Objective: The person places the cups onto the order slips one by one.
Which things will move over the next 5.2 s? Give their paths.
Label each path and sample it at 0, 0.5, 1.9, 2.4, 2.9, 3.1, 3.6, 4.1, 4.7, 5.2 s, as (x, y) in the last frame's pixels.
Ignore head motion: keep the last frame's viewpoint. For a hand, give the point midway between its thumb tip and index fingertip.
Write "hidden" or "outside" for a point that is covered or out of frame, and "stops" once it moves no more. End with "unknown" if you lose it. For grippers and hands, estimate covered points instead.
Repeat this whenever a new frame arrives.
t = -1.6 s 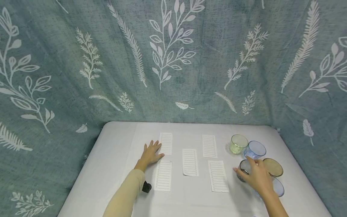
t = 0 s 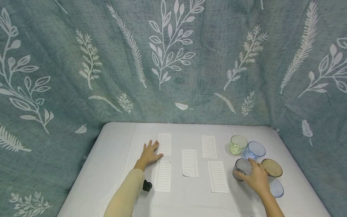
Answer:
gray glass cup: (242, 169) (224, 154) (180, 133) (170, 135) (166, 136) stops
right hand: (244, 163) (227, 149) (184, 129) (174, 130) (170, 131) (169, 132) (168, 131) (171, 132) (195, 131) (222, 134)

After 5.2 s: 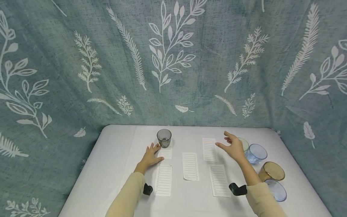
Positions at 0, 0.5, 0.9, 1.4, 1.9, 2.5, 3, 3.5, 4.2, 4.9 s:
left hand: (167, 150) (167, 151) (167, 151) (167, 150) (165, 147) (179, 149) (188, 155) (181, 161) (163, 179) (164, 178)
right hand: (223, 137) (242, 138) (241, 143) stops

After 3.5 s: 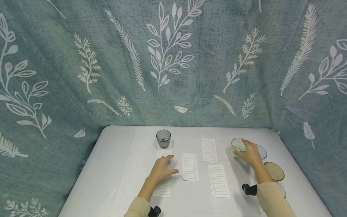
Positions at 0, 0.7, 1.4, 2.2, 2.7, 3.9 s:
green glass cup: (238, 148) (238, 148) (238, 147) (234, 146) (223, 148) (185, 160)
left hand: (180, 162) (162, 180) stops
right hand: (240, 144) (240, 144) (240, 144) (238, 142) (228, 144) (189, 155)

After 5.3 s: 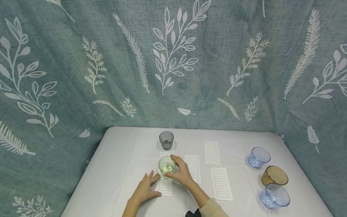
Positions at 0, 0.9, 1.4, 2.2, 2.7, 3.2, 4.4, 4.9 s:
left hand: (166, 182) (165, 182) (166, 182) (167, 181) (182, 182) (194, 178) (194, 172) (205, 158)
right hand: (171, 162) (173, 163) (200, 162) (256, 159) (273, 160) (273, 161) (275, 168) (275, 169)

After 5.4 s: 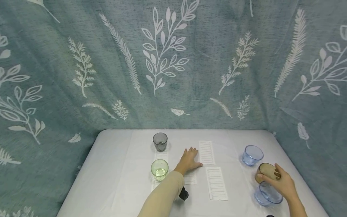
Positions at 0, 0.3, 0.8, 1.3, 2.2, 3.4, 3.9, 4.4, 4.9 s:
amber glass cup: (267, 173) (267, 173) (266, 173) (265, 169) (252, 152) (213, 142) (209, 144) stops
right hand: (269, 167) (269, 167) (270, 168) (270, 165) (258, 147) (217, 136) (212, 138) stops

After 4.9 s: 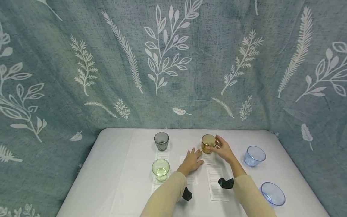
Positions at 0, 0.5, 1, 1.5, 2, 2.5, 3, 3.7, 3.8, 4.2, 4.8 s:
blue glass cup: (272, 194) (272, 194) (272, 194) (272, 194) (268, 195) (269, 195) (253, 184) (216, 164) (212, 163) (199, 160) (189, 161)
left hand: (206, 155) (208, 153) (197, 171) (191, 174) stops
right hand: (215, 139) (235, 145) (264, 170) (266, 182) (270, 187) (273, 191) (258, 179) (221, 160) (217, 158) (204, 155) (194, 156)

